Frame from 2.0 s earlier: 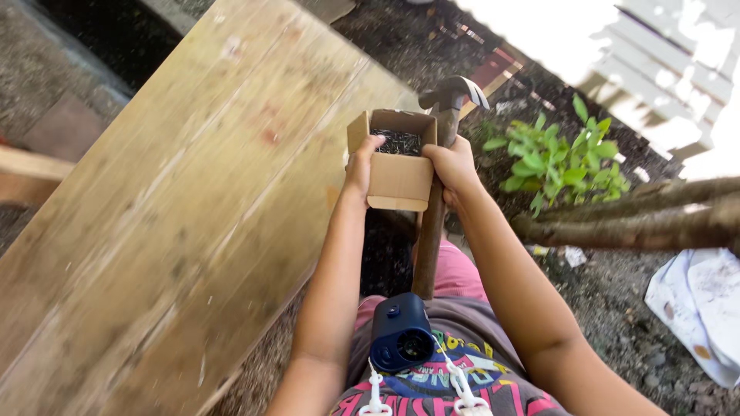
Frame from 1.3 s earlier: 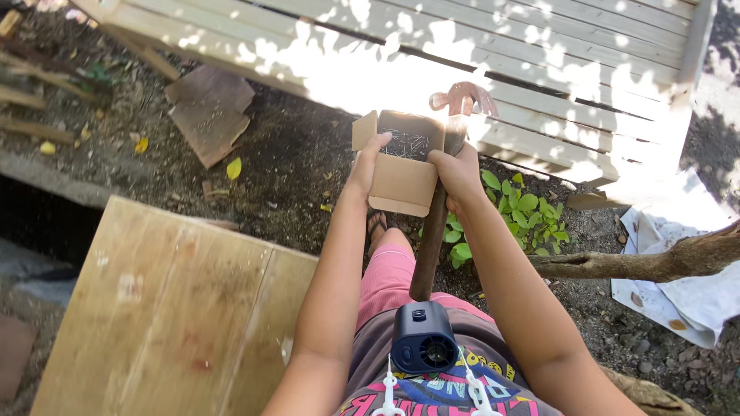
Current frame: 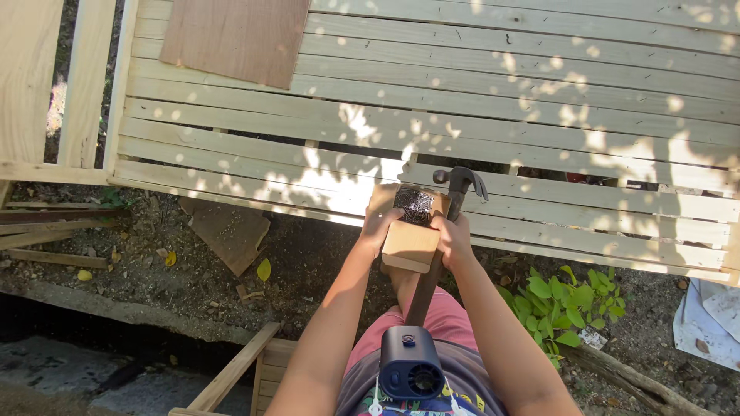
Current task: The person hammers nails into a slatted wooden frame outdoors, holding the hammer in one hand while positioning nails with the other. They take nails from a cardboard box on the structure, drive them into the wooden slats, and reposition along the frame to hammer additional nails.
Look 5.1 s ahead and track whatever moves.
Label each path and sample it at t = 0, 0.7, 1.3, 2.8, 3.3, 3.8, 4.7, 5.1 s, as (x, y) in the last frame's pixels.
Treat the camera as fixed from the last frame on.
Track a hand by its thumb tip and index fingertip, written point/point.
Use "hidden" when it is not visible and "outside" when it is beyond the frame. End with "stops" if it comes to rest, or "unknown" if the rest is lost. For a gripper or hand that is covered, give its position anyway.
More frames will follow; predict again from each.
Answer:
claw hammer with wooden handle: (443, 237) (417, 221) (397, 192) (395, 203) (399, 205) (365, 210) (338, 225) (336, 226)
open cardboard box of nails: (410, 225) (390, 183) (380, 153) (377, 133) (377, 133) (377, 133) hidden hidden
small metal nail: hidden hidden hidden (387, 155) (382, 196) (338, 206) (310, 201) (308, 205)
left hand: (401, 210)/(399, 202) (371, 196)/(373, 193) (350, 169)/(348, 158) (389, 156)/(384, 159) (383, 198)/(383, 201) (335, 206)/(340, 203) (307, 202)/(305, 202) (305, 204)/(302, 205)
right hand: (434, 220)/(435, 218) (413, 198)/(416, 199) (399, 174)/(404, 176) (383, 191)/(391, 197) (383, 196)/(396, 196) (351, 207)/(360, 205) (327, 229)/(332, 225) (325, 228)/(329, 227)

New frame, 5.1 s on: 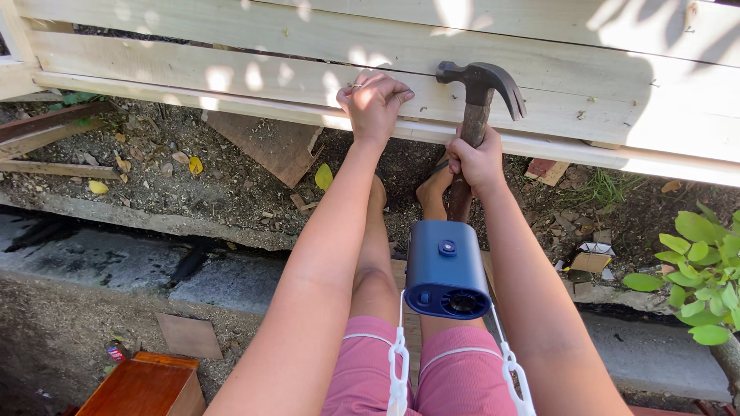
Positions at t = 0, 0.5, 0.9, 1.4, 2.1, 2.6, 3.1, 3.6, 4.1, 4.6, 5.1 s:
claw hammer with wooden handle: (472, 139) (468, 142) (469, 138) (466, 140) (461, 154) (453, 156) (467, 146) (446, 155) (444, 149) (449, 164) (458, 153)
left hand: (409, 93)/(403, 95) (411, 93)/(404, 96) (411, 91)/(405, 97) (412, 93)/(406, 99) (422, 92)/(416, 97) (419, 90)/(415, 97) (403, 105)/(403, 89) (392, 107)/(403, 88) (391, 110)/(402, 80) (388, 104)/(396, 74) (386, 92)/(393, 72)
right hand: (449, 142)/(459, 140) (448, 141)/(457, 140) (447, 142)/(456, 141) (445, 140)/(454, 137) (454, 144)/(446, 158) (441, 146)/(442, 150) (465, 146)/(455, 162) (442, 147)/(435, 153) (443, 140)/(436, 163) (459, 151)/(438, 168) (469, 142)/(445, 158)

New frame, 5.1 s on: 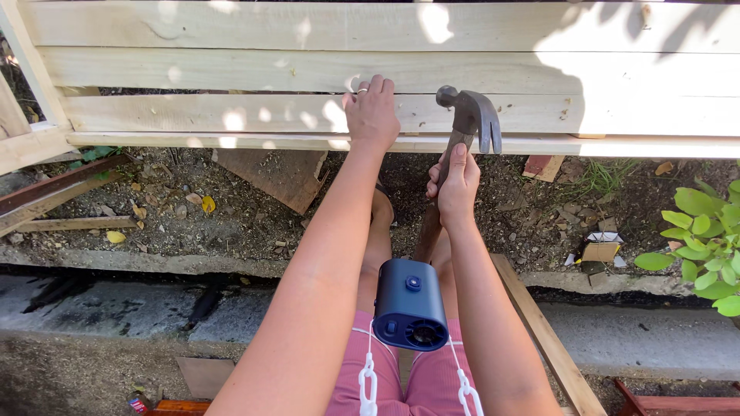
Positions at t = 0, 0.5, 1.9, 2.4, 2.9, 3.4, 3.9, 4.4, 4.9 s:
claw hammer with wooden handle: (456, 156) (578, 87) (668, 39) (565, 69) (475, 129) (452, 130) stops
small metal nail: hidden hidden outside (513, 75) (436, 129) (389, 86) (408, 79) stops
left hand: (382, 111)/(386, 93) (520, 3)/outside outside (514, 70)/(503, 39) (434, 126)/(431, 120) (388, 89)/(388, 91) (404, 77)/(402, 75) stops
right hand: (465, 145)/(444, 162) (620, 64)/(565, 88) (721, 17)/(648, 46) (528, 67)/(550, 63) (440, 129)/(459, 125) (442, 111)/(442, 125) (434, 122)/(439, 131) stops

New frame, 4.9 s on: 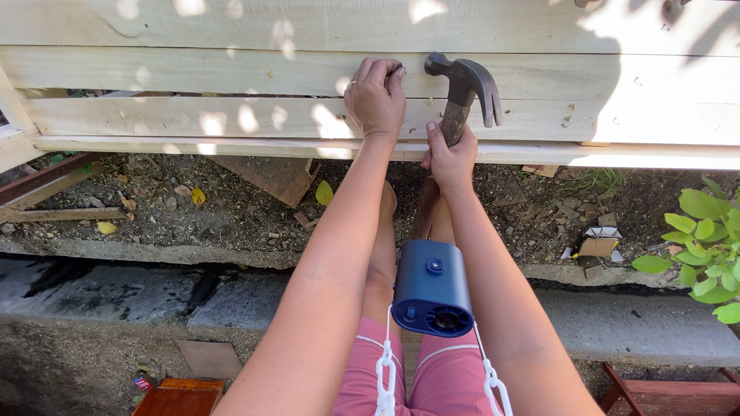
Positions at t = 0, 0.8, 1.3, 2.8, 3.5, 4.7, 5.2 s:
claw hammer with wooden handle: (450, 133) (446, 134) (453, 132) (448, 134) (437, 130) (474, 126) (672, 49)
left hand: (401, 69)/(398, 72) (405, 73)/(404, 71) (407, 71)/(406, 69) (379, 93)/(378, 54) (372, 79)/(382, 48) (372, 115)/(374, 62) outside
right hand: (429, 123)/(435, 132) (428, 123)/(434, 134) (457, 124)/(441, 140) (450, 124)/(439, 143) (434, 110)/(432, 133) (480, 110)/(463, 132) outside/(661, 43)

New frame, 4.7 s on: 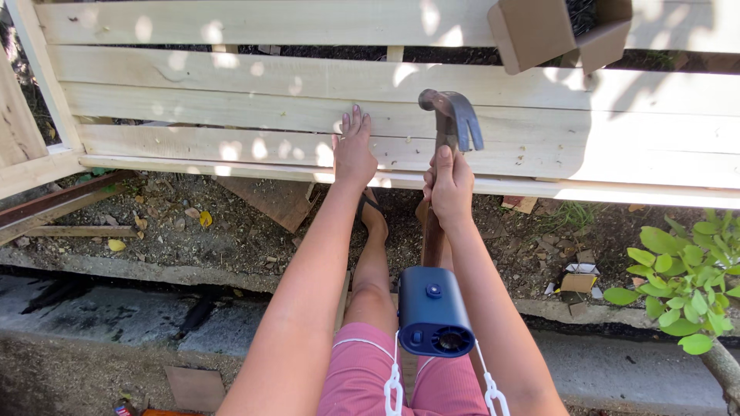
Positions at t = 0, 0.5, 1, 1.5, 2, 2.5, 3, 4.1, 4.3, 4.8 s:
claw hammer with wooden handle: (443, 162) (582, 109) (587, 101) (605, 95) (545, 102) (451, 129) (425, 141) stops
small metal nail: hidden hidden hidden (574, 14) (495, 96) (402, 123) (392, 86) (398, 89) stops
left hand: (364, 152)/(367, 109) (535, 25)/outside (524, 28)/(528, 25) (567, 16)/(566, 13) (491, 101)/(488, 93) (402, 123)/(400, 120) (388, 88)/(388, 84) (394, 89)/(397, 90) stops
right hand: (446, 149)/(435, 166) (625, 87)/(577, 104) (617, 85)/(575, 100) (616, 75)/(592, 92) (508, 92)/(539, 86) (431, 111)/(440, 125) (423, 124)/(421, 135) (431, 132)/(425, 146) stops

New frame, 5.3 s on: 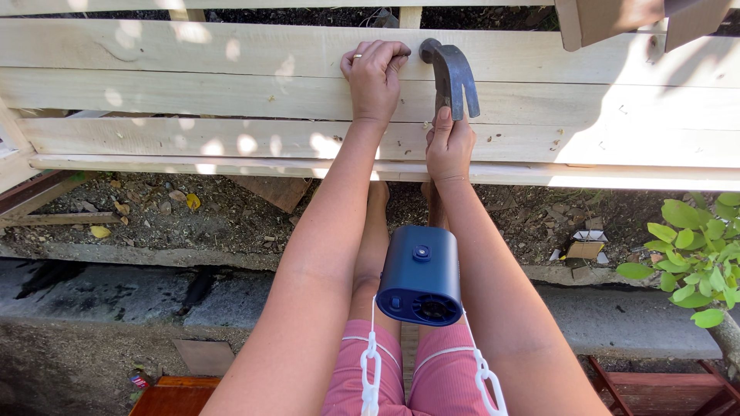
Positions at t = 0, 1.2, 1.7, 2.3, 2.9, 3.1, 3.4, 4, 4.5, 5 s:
left hand: (402, 55)/(405, 55) (406, 53)/(407, 53) (413, 55)/(413, 54) (402, 47)/(398, 44) (401, 54)/(397, 54) (400, 55)/(396, 55) (400, 52)/(396, 54) (404, 55)/(401, 53) (404, 49)/(405, 48) (376, 67)/(383, 41)
right hand: (444, 105)/(437, 122) (448, 104)/(438, 123) (445, 103)/(437, 115) (467, 106)/(443, 124) (448, 112)/(433, 132) (447, 112)/(434, 130) (445, 112)/(434, 126) (455, 116)/(433, 134) (432, 118)/(425, 127) (454, 117)/(438, 135)

